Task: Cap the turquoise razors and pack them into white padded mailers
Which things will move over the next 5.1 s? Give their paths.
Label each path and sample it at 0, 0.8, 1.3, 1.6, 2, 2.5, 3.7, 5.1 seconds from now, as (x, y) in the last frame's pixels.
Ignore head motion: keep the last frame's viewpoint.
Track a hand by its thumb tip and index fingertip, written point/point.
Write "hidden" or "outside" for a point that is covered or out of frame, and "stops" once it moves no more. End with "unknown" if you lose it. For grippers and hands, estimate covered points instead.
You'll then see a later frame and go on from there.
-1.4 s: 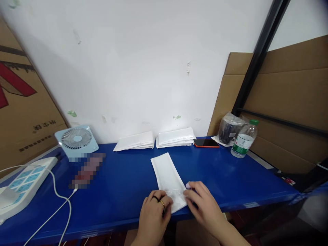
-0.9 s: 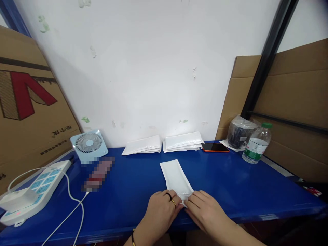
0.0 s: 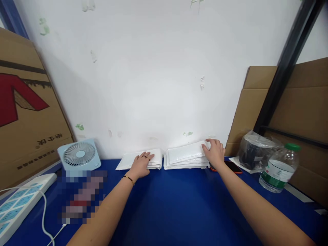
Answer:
white padded mailer: (139, 159) (170, 181) (178, 169) (188, 172) (170, 178) (134, 184) outside outside
bunch of turquoise razors: hidden hidden hidden hidden (201, 192) (197, 201) (199, 206) (199, 211)
left hand: (149, 168)/(155, 154) (168, 199)/(169, 166) (171, 178)/(182, 163) (177, 176)/(188, 163) (158, 187)/(169, 170) (112, 195)/(133, 174) (185, 201)/(182, 193) (182, 190)/(180, 189)
right hand: (204, 145)/(206, 141) (193, 169)/(188, 174) (204, 176)/(195, 173) unknown

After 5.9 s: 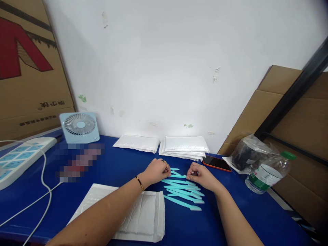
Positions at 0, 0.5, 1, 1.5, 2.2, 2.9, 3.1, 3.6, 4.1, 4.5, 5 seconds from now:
left hand: (171, 174)/(169, 176) (165, 170)/(165, 169) (166, 172)/(165, 174) (171, 185)/(168, 182) (167, 171)/(164, 170) (164, 169)/(163, 165) (171, 176)/(168, 172) (163, 170)/(162, 168) (171, 182)/(169, 182) (165, 173)/(164, 169) (175, 175)/(171, 174)
right hand: (187, 177)/(189, 178) (194, 176)/(195, 176) (189, 178)/(191, 178) (191, 188)/(192, 187) (190, 174)/(190, 175) (195, 175)/(195, 174) (189, 184)/(191, 182) (197, 177)/(197, 177) (195, 189)/(195, 188) (200, 177)/(200, 178) (193, 185)/(194, 184)

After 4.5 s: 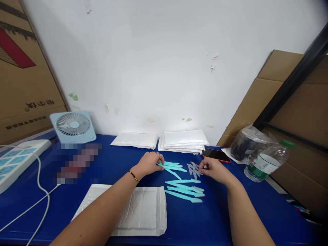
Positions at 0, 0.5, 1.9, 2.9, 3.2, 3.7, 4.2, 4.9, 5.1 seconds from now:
turquoise razor: hidden hidden hidden (185, 186) (181, 180) (181, 180) (179, 183) (172, 173) hidden
left hand: (165, 169)/(163, 165) (175, 170)/(171, 169) (172, 172)/(168, 170) (178, 185)/(175, 183) (175, 169)/(173, 169) (170, 169)/(168, 164) (176, 184)/(173, 179) (170, 173)/(169, 170) (177, 189)/(174, 183)
right hand: (200, 171)/(200, 171) (193, 179)/(194, 177) (197, 170)/(199, 170) (203, 159)/(196, 143) (193, 169)/(193, 172) (196, 170)/(197, 170) (192, 184)/(192, 179) (196, 179)/(197, 176) (197, 201)/(195, 194)

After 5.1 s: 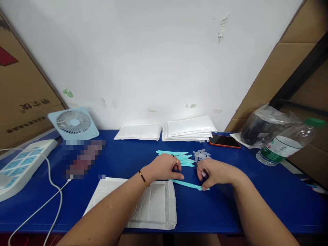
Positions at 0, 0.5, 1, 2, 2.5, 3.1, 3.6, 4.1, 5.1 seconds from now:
bunch of turquoise razors: (179, 158) (179, 158) (185, 165) (180, 172) stops
turquoise razor: (190, 185) (182, 170) hidden hidden hidden hidden hidden hidden hidden
clear plastic razor cap: (206, 189) (202, 173) (204, 177) (204, 177) (204, 177) (204, 177) (201, 172) (196, 157) hidden
clear plastic razor cap: hidden hidden (202, 151) (195, 146) (192, 146) hidden hidden hidden hidden
left hand: (184, 179)/(180, 173) (177, 171)/(174, 170) (182, 172)/(182, 161) (169, 149)/(169, 153) (170, 149)/(170, 152) (166, 150)/(166, 152) (174, 161)/(172, 163) (173, 157)/(173, 159) (174, 162)/(174, 164)
right hand: (205, 189)/(202, 182) (207, 176)/(208, 175) (205, 151)/(199, 150) (198, 146)/(197, 145) (196, 144)/(196, 147) (196, 156)/(195, 156) (206, 175)/(205, 173) (199, 159)/(198, 159) (205, 165)/(202, 164)

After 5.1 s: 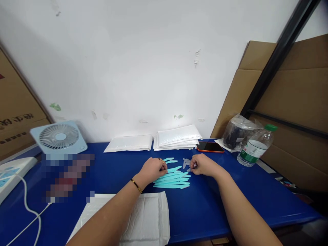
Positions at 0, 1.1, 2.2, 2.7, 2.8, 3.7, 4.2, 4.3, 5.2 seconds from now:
turquoise razor: hidden hidden (166, 170) (167, 157) (167, 157) (166, 159) (163, 161) (162, 160) hidden
left hand: (166, 171)/(166, 173) (164, 165)/(165, 166) (163, 171)/(162, 170) (164, 160)/(163, 161) (165, 160)/(164, 160) (161, 160)/(161, 162) (162, 163)/(161, 160) (162, 163)/(162, 157) (167, 166)/(164, 168)
right hand: (194, 171)/(192, 171) (189, 166)/(186, 164) (187, 165)/(184, 166) (187, 152)/(188, 150) (188, 150)/(190, 148) (179, 154)/(177, 153) (179, 159)/(178, 159) (182, 155)/(181, 155) (187, 162)/(188, 164)

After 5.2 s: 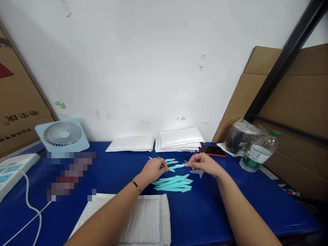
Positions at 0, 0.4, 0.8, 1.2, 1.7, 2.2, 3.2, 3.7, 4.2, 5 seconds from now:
turquoise razor: hidden hidden hidden (174, 178) (173, 170) (172, 165) hidden hidden hidden hidden
turquoise razor: hidden hidden hidden hidden hidden hidden (176, 176) (177, 170) (177, 169) (168, 166)
left hand: (168, 168)/(166, 170) (168, 167)/(167, 167) (165, 165)/(166, 160) (171, 180)/(170, 180) (167, 167)/(169, 171) (163, 162)/(166, 165) (170, 175)/(167, 177) (169, 170)/(166, 171) (168, 169)/(165, 170) (163, 169)/(165, 158)
right hand: (189, 164)/(190, 166) (181, 164)/(182, 166) (197, 172)/(194, 171) (197, 171)/(193, 171) (192, 165)/(192, 165) (190, 162)/(185, 162) (203, 173)/(199, 170) (194, 171)/(195, 170) (192, 172)/(193, 171) (182, 176)/(183, 176)

